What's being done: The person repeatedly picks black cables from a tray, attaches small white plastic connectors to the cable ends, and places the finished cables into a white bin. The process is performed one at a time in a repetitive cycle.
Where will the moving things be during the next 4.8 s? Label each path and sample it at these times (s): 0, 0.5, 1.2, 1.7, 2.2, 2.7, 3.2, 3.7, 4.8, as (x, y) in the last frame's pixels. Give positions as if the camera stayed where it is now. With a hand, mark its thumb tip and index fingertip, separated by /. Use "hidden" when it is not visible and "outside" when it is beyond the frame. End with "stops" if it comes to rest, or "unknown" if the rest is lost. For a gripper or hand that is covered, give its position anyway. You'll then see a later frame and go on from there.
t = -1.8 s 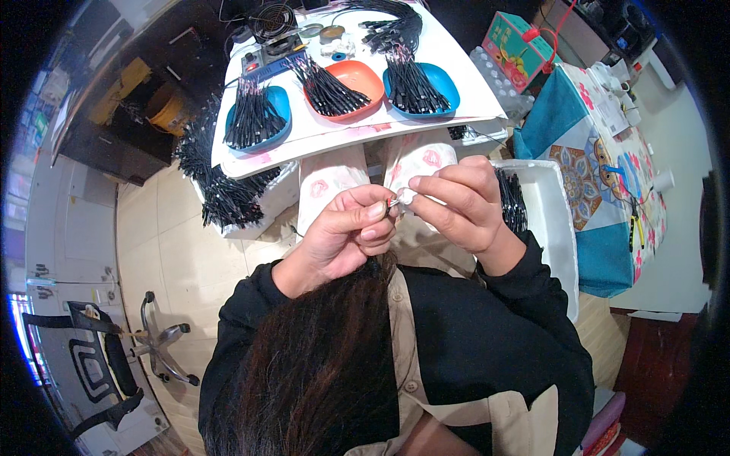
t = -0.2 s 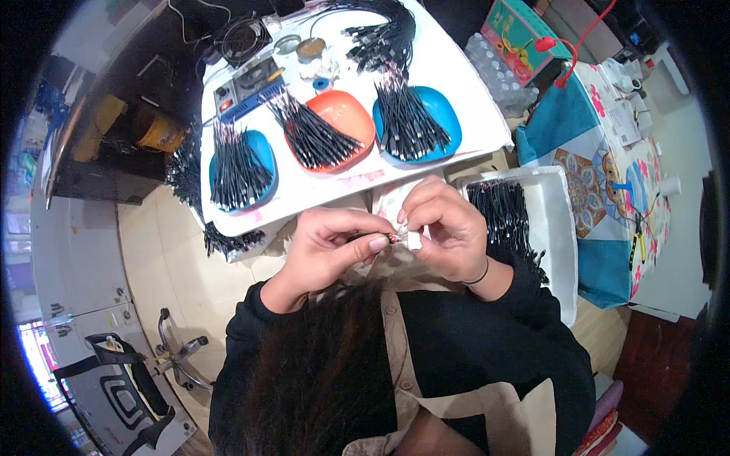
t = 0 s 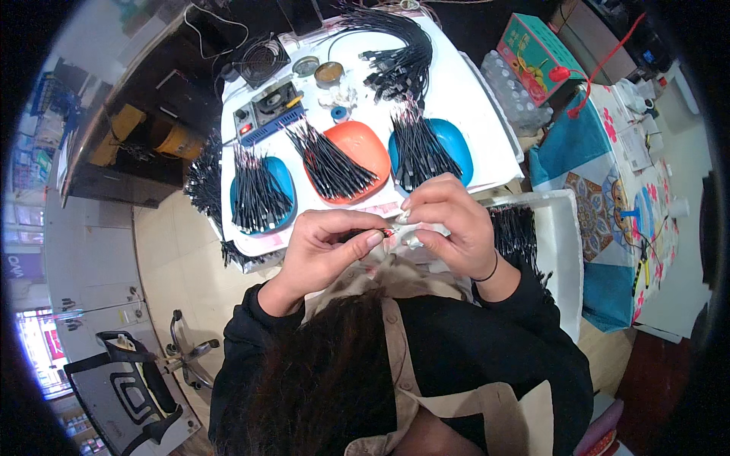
black cable with stripped wire ends: (367, 234) (360, 174) (297, 213) (296, 215) (311, 222) (291, 236) (284, 237) (285, 239) (586, 260)
left hand: (380, 240)/(386, 229) (355, 165)/(355, 162) (322, 79)/(325, 72) (323, 81)/(325, 76) (302, 83)/(302, 80) (256, 109)/(258, 105) (258, 109)/(258, 108) (261, 108)/(262, 106) (410, 180)/(413, 143)
right hand: (410, 232)/(411, 220) (400, 174)/(400, 149) (422, 171)/(412, 149) (421, 171)/(409, 151) (425, 181)/(414, 164) (408, 216)/(394, 201) (404, 218)/(392, 200) (409, 218)/(395, 201) (625, 257)/(614, 241)

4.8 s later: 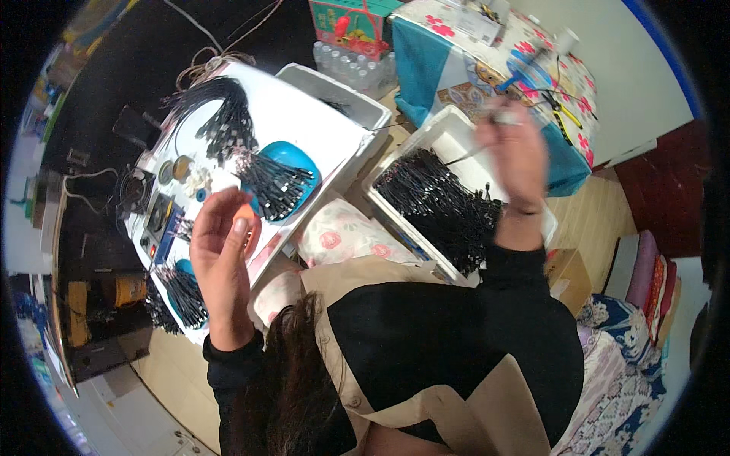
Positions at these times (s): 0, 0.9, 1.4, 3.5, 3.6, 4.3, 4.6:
left hand: (239, 220)/(230, 191) (197, 296)/(195, 292) (184, 300)/(181, 298) (192, 279)/(192, 261) (193, 279)/(195, 261) (201, 280)/(206, 269) (204, 282)/(206, 271)
right hand: (500, 122)/(479, 118) (441, 149)/(442, 146) (191, 165)/(190, 161) (219, 280)/(219, 273) (219, 280)/(218, 274) (203, 267)/(201, 261) (205, 268)/(200, 264)

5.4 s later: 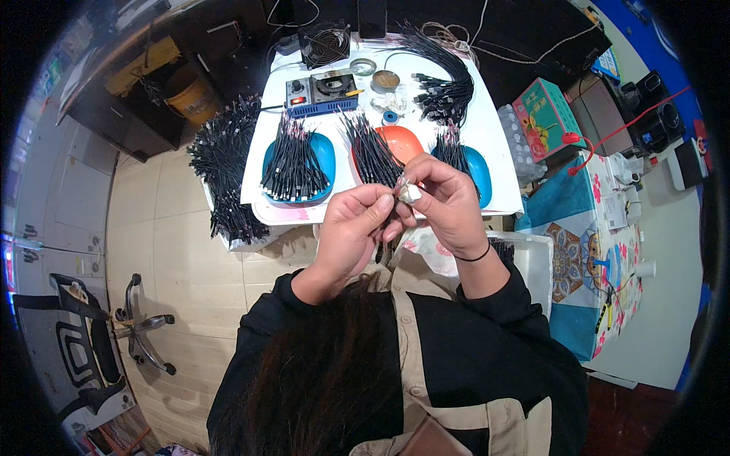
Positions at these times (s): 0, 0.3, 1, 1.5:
black cable with stripped wire ends: (384, 234) (384, 235) (383, 242) (409, 241)
left hand: (386, 192)/(404, 204) (387, 200)/(404, 213) (390, 200)/(402, 203) (403, 218)/(415, 212)

